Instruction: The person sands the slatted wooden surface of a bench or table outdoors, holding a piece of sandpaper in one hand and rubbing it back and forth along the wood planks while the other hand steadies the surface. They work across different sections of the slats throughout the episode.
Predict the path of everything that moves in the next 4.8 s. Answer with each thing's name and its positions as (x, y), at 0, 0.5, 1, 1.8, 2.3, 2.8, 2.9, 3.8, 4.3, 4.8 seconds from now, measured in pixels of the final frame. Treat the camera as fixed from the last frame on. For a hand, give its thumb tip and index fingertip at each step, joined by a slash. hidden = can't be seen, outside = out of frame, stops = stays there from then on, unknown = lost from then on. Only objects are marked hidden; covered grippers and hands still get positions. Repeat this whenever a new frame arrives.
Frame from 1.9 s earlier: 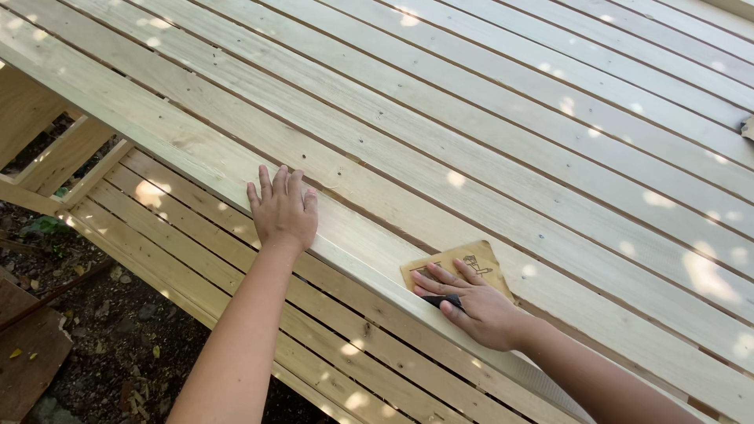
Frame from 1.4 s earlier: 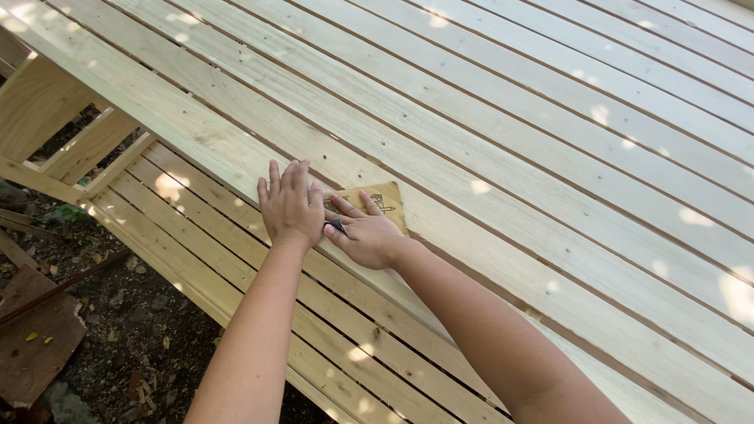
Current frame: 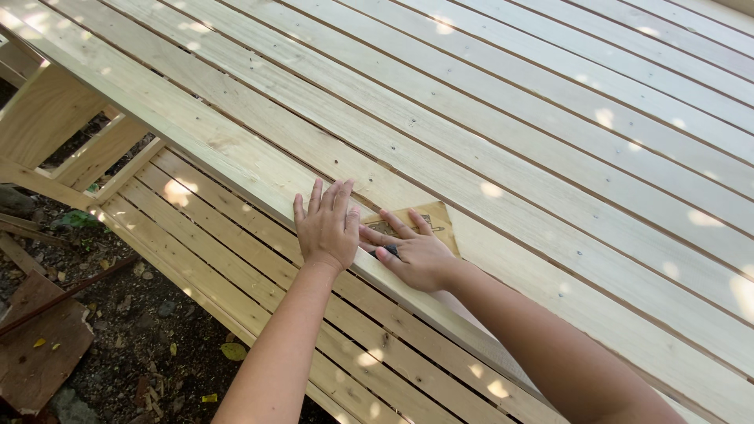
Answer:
tan sandpaper sheet with folded black corner: (412, 233) (516, 301) (395, 213) (412, 244) (579, 371) (397, 234) (453, 274) (545, 333) (583, 343) (586, 333)
left hand: (354, 206)/(348, 177) (361, 206)/(348, 179) (366, 195)/(357, 158) (368, 206)/(365, 168) (366, 217)/(366, 182) (360, 213)/(356, 175) (362, 217)/(359, 181) (369, 217)/(366, 181) (486, 267)/(491, 223) (512, 266)/(514, 224)
right hand: (376, 251)/(354, 240) (491, 325)/(458, 306) (347, 232)/(336, 212) (369, 258)/(357, 240) (543, 369)/(525, 333) (354, 246)/(353, 222) (418, 281)/(411, 255) (504, 333)/(498, 299) (522, 326)/(532, 289) (528, 301)/(551, 267)

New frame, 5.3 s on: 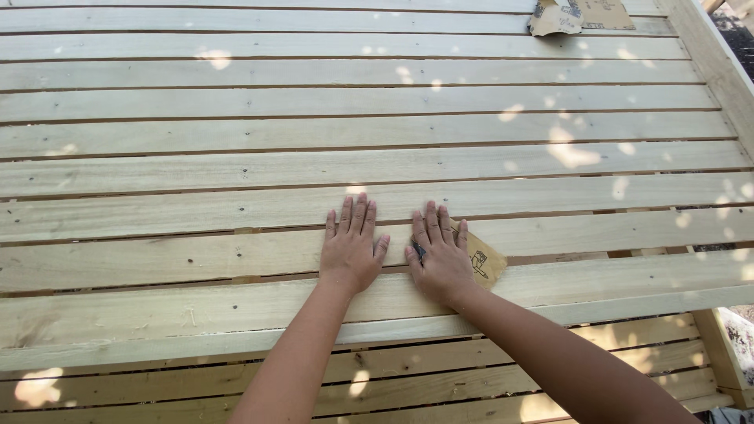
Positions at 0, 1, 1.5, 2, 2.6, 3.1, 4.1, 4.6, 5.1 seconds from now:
tan sandpaper sheet with folded black corner: (462, 256) (456, 247) (454, 254) (462, 252) (467, 232) (472, 247) (465, 229) (459, 193) (471, 266)
left hand: (386, 235)/(369, 199) (381, 216)/(369, 182) (381, 217)/(370, 184) (381, 217)/(371, 184) (384, 218)/(373, 185) (383, 218)/(372, 184) (395, 206)/(382, 174) stops
right hand: (407, 243)/(418, 206) (404, 215)/(425, 184) (407, 214)/(428, 185) (418, 208)/(438, 181) (430, 191)/(454, 164) (430, 206)/(451, 177) (422, 195)/(448, 169) (426, 151)/(455, 133) (417, 244)/(441, 210)

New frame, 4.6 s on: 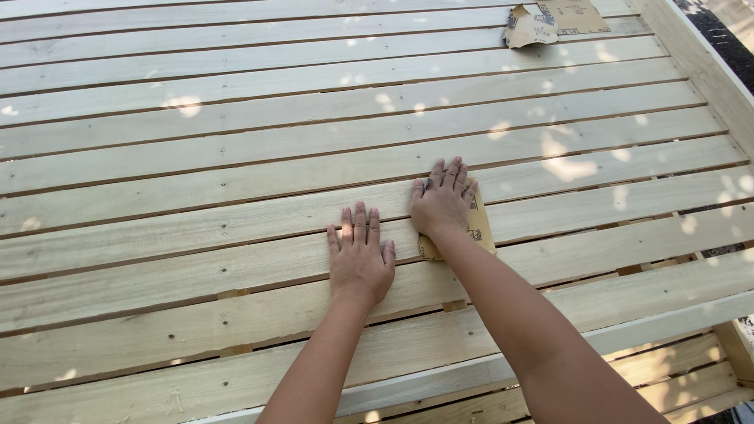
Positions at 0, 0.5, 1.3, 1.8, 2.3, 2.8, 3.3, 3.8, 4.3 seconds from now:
tan sandpaper sheet with folded black corner: (457, 219) (480, 302) (481, 299) (449, 231) (447, 217) (461, 267) (466, 281) (437, 176) (467, 276)
right hand: (418, 179)/(446, 156) (419, 282)/(440, 242) (423, 277)/(448, 237) (402, 210)/(407, 185) (395, 196)/(416, 166) (408, 267)/(426, 224) (413, 284)/(425, 239) (389, 157)/(411, 128) (415, 278)/(429, 234)

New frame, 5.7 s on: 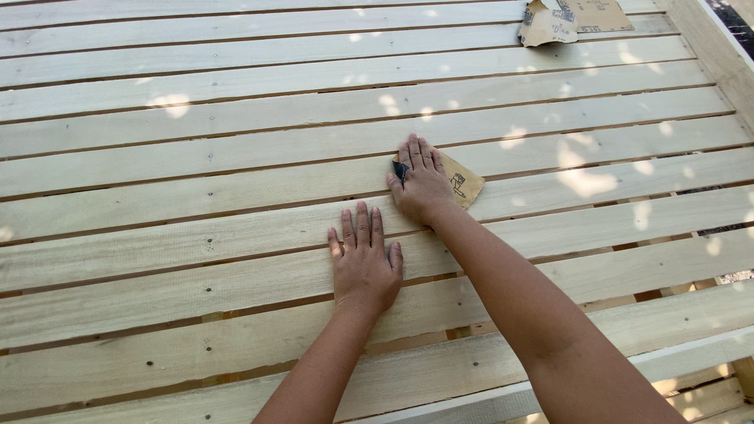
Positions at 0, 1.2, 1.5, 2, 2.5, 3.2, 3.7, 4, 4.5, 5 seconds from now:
tan sandpaper sheet with folded black corner: (439, 184) (466, 276) (467, 278) (431, 170) (469, 290) (450, 228) (452, 242) (424, 151) (476, 298) (420, 134)
left hand: (394, 244)/(371, 208) (393, 236)/(374, 198) (392, 235)/(372, 197) (391, 235)/(372, 196) (391, 238)/(371, 200) (390, 237)/(371, 201) (383, 236)/(356, 200) (380, 234)/(355, 198) (378, 232)/(358, 195) (375, 211)/(354, 177)
right hand: (387, 172)/(405, 137) (414, 278)/(424, 232) (414, 278)/(425, 232) (380, 158)/(398, 125) (414, 299)/(425, 250) (398, 226)/(412, 184) (397, 240)/(413, 199) (370, 137)/(391, 105) (421, 307)/(430, 257) (368, 125)/(387, 93)

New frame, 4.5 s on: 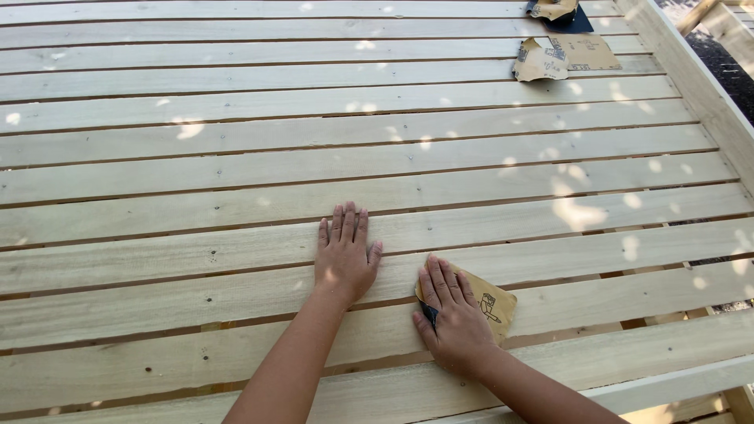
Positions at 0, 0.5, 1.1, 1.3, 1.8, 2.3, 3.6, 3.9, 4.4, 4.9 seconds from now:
tan sandpaper sheet with folded black corner: (467, 306) (420, 154) (461, 324) (440, 243) (430, 210) (450, 274) (469, 331) (438, 213) (458, 310) (447, 264)
left hand: (378, 242)/(361, 208) (376, 222)/(358, 191) (378, 226)/(358, 195) (378, 226)/(357, 194) (376, 227)/(358, 197) (380, 250)/(355, 217) stops
right hand: (415, 313)/(425, 266) (373, 144)/(391, 116) (408, 335)/(418, 283) (392, 238)/(407, 201) (382, 205)/(398, 170) (398, 273)/(413, 234) (416, 332)/(431, 283) (386, 202)/(409, 171) (403, 317)/(420, 270) (394, 255)/(414, 217)

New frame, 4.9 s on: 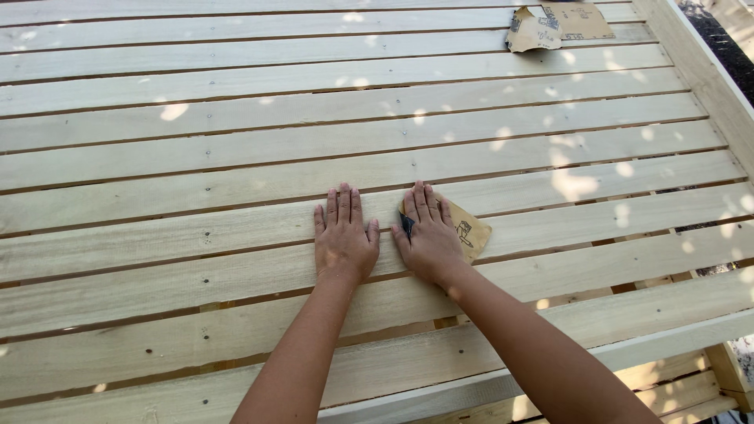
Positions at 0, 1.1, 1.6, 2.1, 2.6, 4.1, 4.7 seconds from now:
tan sandpaper sheet with folded black corner: (445, 232) (436, 203) (433, 211) (451, 280) (446, 270) (462, 312) (439, 240)
right hand: (393, 226)/(411, 188) (387, 195)/(408, 163) (384, 206)/(402, 171) (399, 288)/(412, 242) (397, 277)/(409, 232) (411, 321)/(414, 270) (394, 241)/(408, 201)

